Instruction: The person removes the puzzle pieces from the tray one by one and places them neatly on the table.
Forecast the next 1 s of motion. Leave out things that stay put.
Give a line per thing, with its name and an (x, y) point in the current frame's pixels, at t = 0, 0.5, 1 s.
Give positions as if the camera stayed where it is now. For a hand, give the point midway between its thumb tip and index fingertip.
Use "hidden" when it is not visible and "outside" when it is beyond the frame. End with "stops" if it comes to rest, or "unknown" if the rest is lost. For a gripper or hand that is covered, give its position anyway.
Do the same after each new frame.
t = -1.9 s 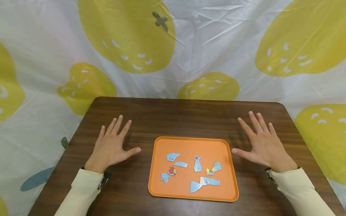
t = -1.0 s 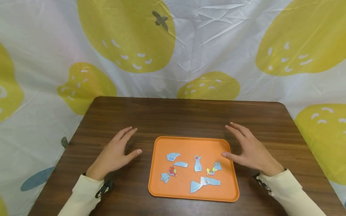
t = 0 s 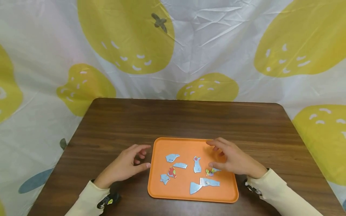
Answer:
left hand: (154, 152) (156, 160) (158, 160)
right hand: (208, 151) (202, 155) (199, 159)

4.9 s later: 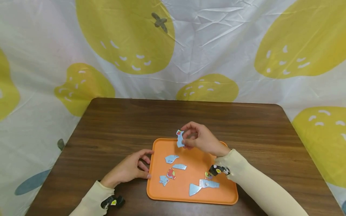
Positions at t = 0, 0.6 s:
light blue puzzle piece with a red spot: (180, 139) (169, 127)
right hand: (183, 135) (172, 124)

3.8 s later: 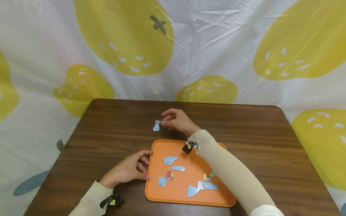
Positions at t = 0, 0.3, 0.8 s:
right hand: (165, 119) (166, 122) (169, 129)

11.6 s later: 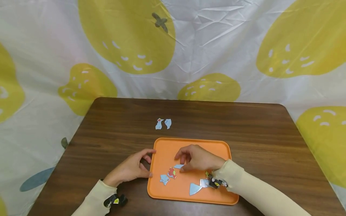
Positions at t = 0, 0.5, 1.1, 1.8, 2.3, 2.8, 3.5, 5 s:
narrow light blue puzzle piece: (180, 167) (180, 167) (181, 163) (183, 155) (183, 152) (183, 145) (183, 135) (176, 119)
right hand: (180, 162) (183, 165) (183, 161) (183, 150) (184, 148) (183, 141) (184, 132) (178, 117)

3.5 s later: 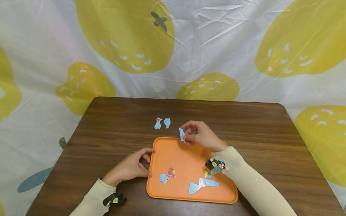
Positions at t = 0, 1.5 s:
narrow light blue puzzle piece: (182, 135) (175, 119)
right hand: (183, 132) (177, 117)

